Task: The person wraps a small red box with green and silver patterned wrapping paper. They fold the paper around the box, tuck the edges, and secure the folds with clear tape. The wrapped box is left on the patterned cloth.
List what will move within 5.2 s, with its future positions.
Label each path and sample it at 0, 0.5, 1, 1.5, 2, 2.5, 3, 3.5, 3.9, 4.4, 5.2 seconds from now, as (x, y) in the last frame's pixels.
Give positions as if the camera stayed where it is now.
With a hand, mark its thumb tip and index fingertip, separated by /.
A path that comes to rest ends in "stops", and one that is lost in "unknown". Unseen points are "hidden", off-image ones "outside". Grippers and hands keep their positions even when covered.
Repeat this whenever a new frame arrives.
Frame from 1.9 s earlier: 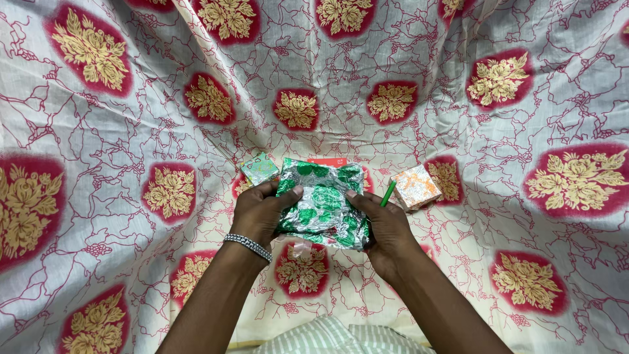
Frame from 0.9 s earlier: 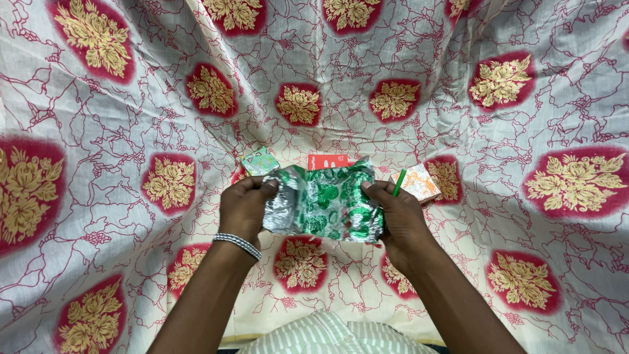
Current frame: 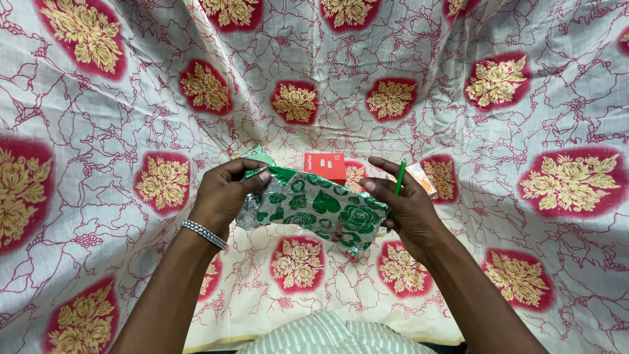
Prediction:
green and silver patterned wrapping paper: (313, 206) (299, 215) (307, 193) (307, 195) (295, 195) (310, 184) (313, 185) (316, 176) (318, 170) (323, 163) (313, 177)
thin green pen-shaped cutter: (400, 180) (380, 208) (393, 194) (380, 194) (386, 185) (338, 181) (347, 181) (346, 179) (352, 178) (361, 176) (387, 171)
left hand: (267, 177)/(267, 170) (262, 173)/(264, 167) (210, 153)/(233, 160) (297, 184)/(292, 177) (285, 178)/(282, 177) (296, 169)/(306, 179) (297, 171)/(308, 182) (306, 175)/(312, 182) (313, 180)/(315, 185) (320, 182)/(318, 188) (257, 174)/(252, 180)
right hand: (368, 186)/(371, 165) (355, 215)/(352, 213) (371, 192)/(374, 208) (355, 199)/(356, 198) (355, 192)/(363, 184) (310, 201)/(322, 180) (324, 189)/(330, 192) (325, 191)/(329, 197) (328, 186)/(335, 193) (334, 183)/(341, 185) (373, 179)/(371, 187)

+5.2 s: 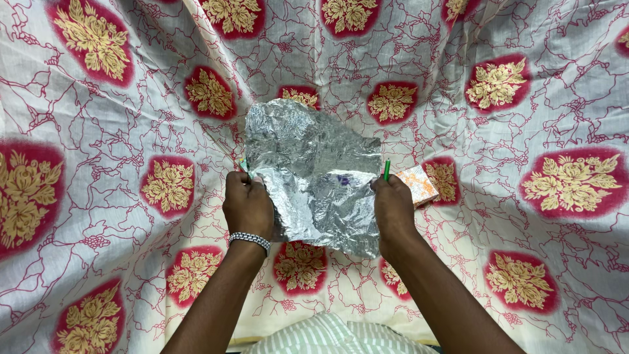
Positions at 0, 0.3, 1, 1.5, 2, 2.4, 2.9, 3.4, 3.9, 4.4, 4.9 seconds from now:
green and silver patterned wrapping paper: (313, 179) (314, 181) (310, 190) (311, 153) (310, 196) (291, 203) (279, 219) (281, 224) (282, 226) (313, 219) (307, 212)
small red box: (333, 169) (333, 169) (333, 169) (333, 169) (333, 169) (333, 169) (333, 169) (333, 169) (322, 170) (367, 163) (335, 193)
thin green pen-shaped cutter: (386, 172) (388, 174) (383, 174) (358, 211) (363, 224) (397, 215) (399, 224) (402, 235) stops
left hand: (257, 177)/(252, 182) (255, 161)/(253, 185) (255, 185)/(251, 179) (197, 184)/(266, 180) (273, 229)/(274, 225) (259, 248)/(255, 245) (236, 265)/(235, 260) (238, 269)/(237, 269) (243, 254)/(236, 253) (278, 238)/(275, 224) (267, 235)/(254, 221)
right hand: (372, 180)/(371, 188) (375, 178)/(368, 180) (373, 174)/(362, 182) (344, 202)/(346, 201) (352, 239)/(353, 231) (397, 232)/(405, 218) (365, 236)/(377, 214) (352, 212)/(356, 179) (335, 196)/(345, 163) (372, 195)/(396, 165) (349, 217)/(351, 180)

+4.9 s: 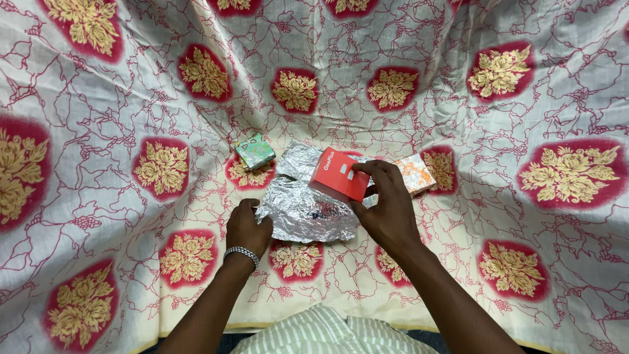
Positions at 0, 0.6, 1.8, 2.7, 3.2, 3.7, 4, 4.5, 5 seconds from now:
green and silver patterned wrapping paper: (309, 197) (323, 190) (328, 187) stops
small red box: (340, 176) (322, 211) (327, 202) (322, 211) (321, 211) (321, 211) (321, 212) (323, 210) (322, 207)
left hand: (267, 218)/(255, 204) (282, 250)/(287, 226) (281, 244)/(291, 234) (300, 239)/(300, 228) (298, 224)/(301, 218) (297, 224)/(292, 221) (299, 229)/(297, 219) (301, 244)/(300, 232) (302, 221)/(299, 215)
right hand: (351, 203)/(354, 165) (338, 238)/(331, 208) (343, 226)/(342, 204) (328, 261)/(332, 212) (326, 244)/(332, 224) (329, 233)/(332, 227) (324, 241)/(332, 222) (335, 236)/(332, 214) (325, 248)/(330, 218)

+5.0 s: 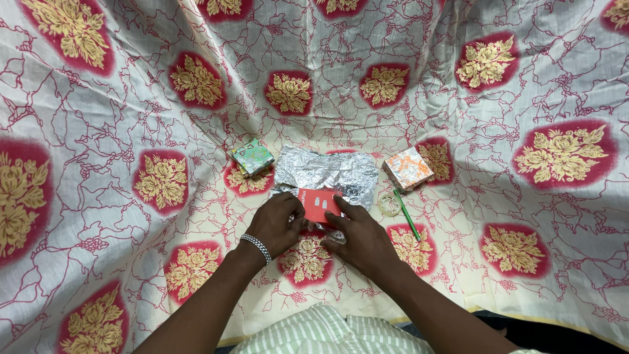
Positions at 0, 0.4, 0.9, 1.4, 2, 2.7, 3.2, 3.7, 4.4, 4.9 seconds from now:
small red box: (319, 206) (319, 203) (318, 206) (322, 205) (321, 203) (317, 202) (314, 202) (316, 193) hidden hidden
left hand: (301, 222)/(297, 216) (304, 223)/(296, 216) (299, 219)/(298, 214) (307, 226)/(303, 218) (308, 217)/(304, 212) (305, 215)/(292, 212) (302, 213)/(300, 187) (302, 199)/(299, 181) (283, 187)/(290, 183) (311, 199)/(311, 177)
right hand: (326, 246)/(329, 216) (326, 241)/(328, 216) (333, 229)/(331, 215) (331, 228)/(331, 213) (332, 223)/(329, 211) (335, 221)/(333, 200) (334, 222)/(341, 212) (335, 210)/(338, 194) (328, 180)/(313, 171) (331, 186)/(319, 177)

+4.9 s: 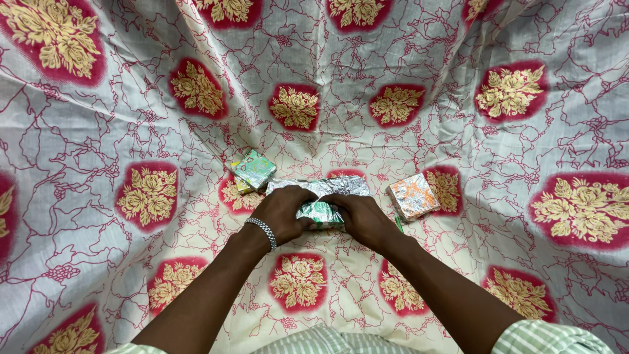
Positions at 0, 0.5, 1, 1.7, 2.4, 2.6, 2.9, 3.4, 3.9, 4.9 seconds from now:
left hand: (313, 221)/(315, 199) (305, 230)/(306, 199) (305, 220)/(301, 196) (303, 202)/(291, 189) (296, 191)/(292, 190) (302, 187)/(291, 202) (305, 184)/(281, 173) (304, 187)/(298, 183) (304, 190)/(303, 181) (302, 219)/(307, 185)
right hand: (335, 209)/(323, 199) (329, 226)/(325, 198) (333, 217)/(331, 186) (329, 203)/(336, 180) (328, 192)/(331, 195) (327, 189)/(335, 196) (326, 191)/(337, 197) (327, 189)/(335, 181) (323, 191)/(336, 185) (333, 219)/(336, 199)

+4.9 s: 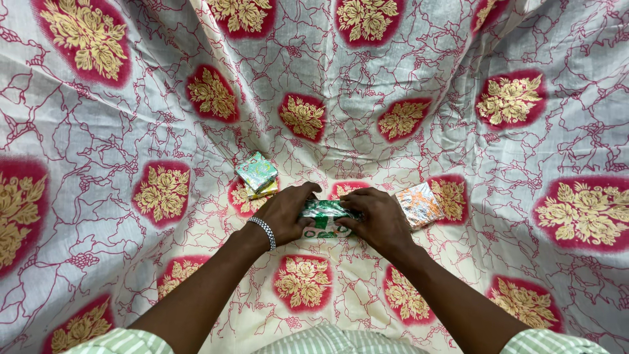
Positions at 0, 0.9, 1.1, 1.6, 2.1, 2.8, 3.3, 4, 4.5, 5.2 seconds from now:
green and silver patterned wrapping paper: (326, 217) (326, 233) (332, 237) (334, 241) (341, 241) (323, 247) (319, 233) (324, 252) (328, 252) (329, 244)
left hand: (311, 223)/(317, 191) (326, 250)/(320, 226) (334, 257)/(324, 242) (328, 245)/(331, 228) (338, 252)/(342, 223) (317, 243)/(321, 212) (313, 237)/(313, 213) (308, 237)/(304, 221) (311, 233)/(308, 232) (316, 222)/(310, 224)
right hand: (341, 224)/(344, 205) (341, 227)/(331, 212) (347, 228)/(331, 219) (350, 239)/(333, 219) (352, 236)/(343, 217) (330, 241)/(323, 220) (328, 256)/(327, 218) (346, 242)/(346, 234) (346, 234)/(342, 235) (349, 222)/(346, 219)

